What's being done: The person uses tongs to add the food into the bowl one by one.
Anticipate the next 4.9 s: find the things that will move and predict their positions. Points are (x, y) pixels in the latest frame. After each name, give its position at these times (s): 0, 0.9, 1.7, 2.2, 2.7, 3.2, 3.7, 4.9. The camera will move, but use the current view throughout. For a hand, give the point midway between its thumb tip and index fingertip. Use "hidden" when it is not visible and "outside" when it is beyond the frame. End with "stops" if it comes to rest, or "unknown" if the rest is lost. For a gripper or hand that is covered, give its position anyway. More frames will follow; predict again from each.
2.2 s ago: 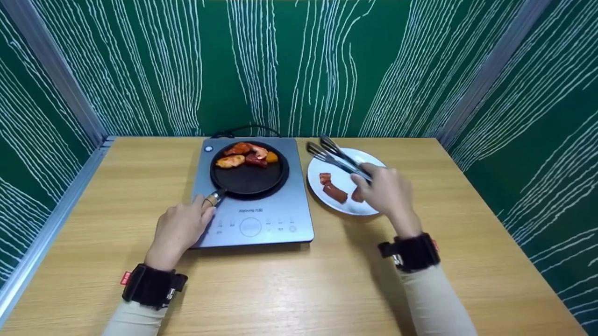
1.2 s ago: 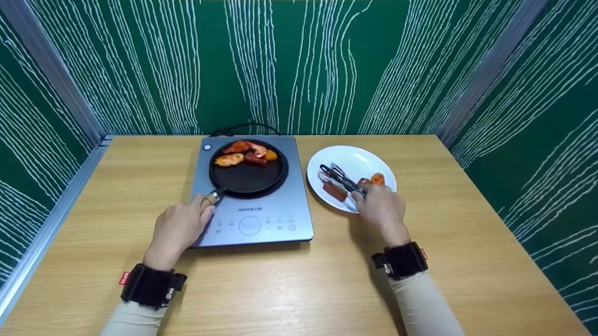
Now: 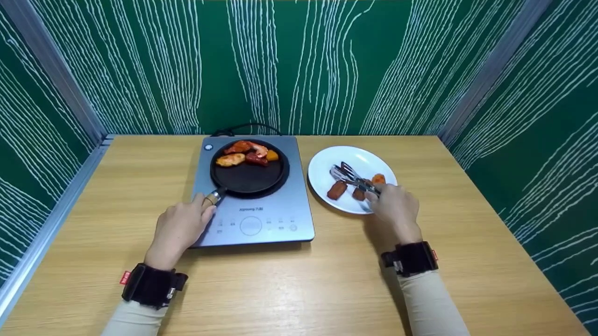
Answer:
metal tongs: (358, 181) (356, 178) (292, 170) (258, 174) (250, 175) (259, 172) (328, 167) (356, 192)
small bacon piece: hidden (331, 166) (261, 162) (228, 171) (222, 171) stops
right hand: (382, 189) (382, 187) (322, 181) (287, 178) (278, 178) (289, 178) (354, 180) (384, 202)

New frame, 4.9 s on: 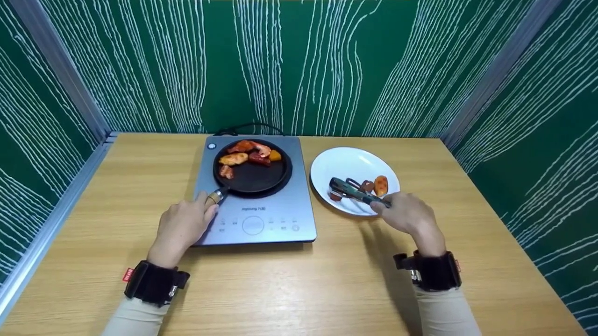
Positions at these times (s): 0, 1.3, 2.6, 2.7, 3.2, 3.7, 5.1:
metal tongs: (359, 193) (358, 191) (288, 169) (280, 169) (270, 166) (275, 166) (385, 187)
brown sausage: (337, 193) (333, 183) (255, 160) (249, 165) stops
right hand: (386, 204) (384, 198) (320, 177) (312, 173) (300, 164) (309, 164) (411, 202)

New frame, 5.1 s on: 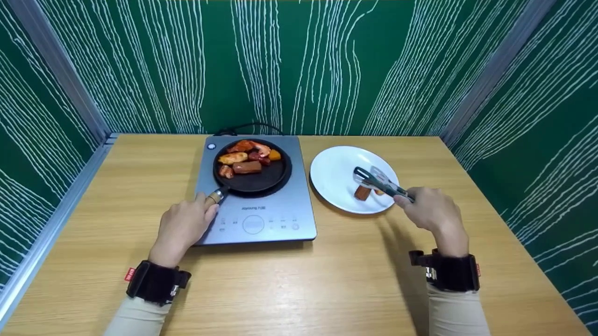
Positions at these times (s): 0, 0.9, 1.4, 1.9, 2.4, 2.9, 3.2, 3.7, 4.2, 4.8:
metal tongs: (384, 185) (373, 194) (371, 193) (369, 192) (369, 191) (368, 190) (368, 188) (368, 187) (357, 176) (283, 177)
brown sausage: (363, 191) (363, 191) (351, 187) (348, 185) (347, 185) (346, 184) (342, 175) (341, 175) (323, 158) (246, 173)
right hand: (410, 199) (401, 206) (396, 204) (397, 200) (398, 198) (396, 198) (396, 198) (397, 197) (385, 185) (318, 179)

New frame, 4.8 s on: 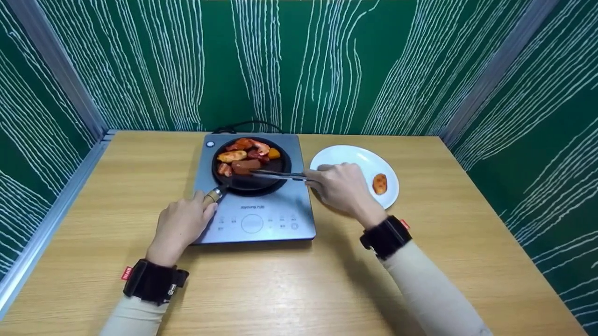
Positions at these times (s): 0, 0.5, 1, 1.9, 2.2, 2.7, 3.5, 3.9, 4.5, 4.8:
metal tongs: (283, 175) (275, 177) (276, 177) (372, 165) (391, 170) (398, 184) (390, 190) (389, 188) (388, 183) (386, 184)
orange chicken wing: (379, 184) (379, 184) (379, 184) (379, 184) (379, 184) (379, 184) (372, 182) (368, 180) (362, 174) (359, 175)
right hand: (318, 178) (311, 174) (310, 173) (397, 176) (416, 181) (423, 198) (416, 198) (416, 196) stops

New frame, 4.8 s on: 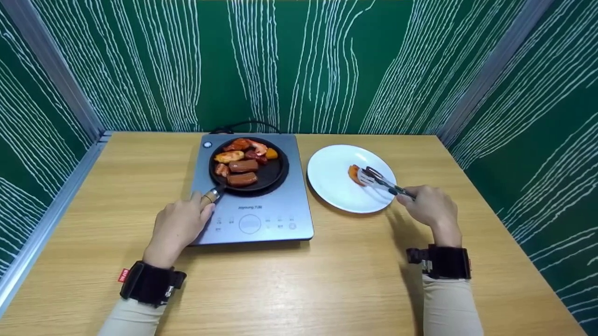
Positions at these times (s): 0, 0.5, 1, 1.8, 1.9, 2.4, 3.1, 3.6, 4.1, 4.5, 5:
metal tongs: (384, 183) (374, 181) (365, 180) (359, 168) (350, 166) (293, 167) (284, 167) (294, 162) (294, 174) (288, 180) (356, 174)
orange chicken wing: (356, 175) (353, 174) (346, 171) (335, 154) (323, 151) (269, 162) (273, 166) (272, 170) (271, 170) (267, 172) (267, 173)
right hand: (410, 193) (400, 190) (393, 190) (388, 180) (377, 177) (330, 175) (319, 175) (326, 173) (328, 186) (324, 191) (383, 181)

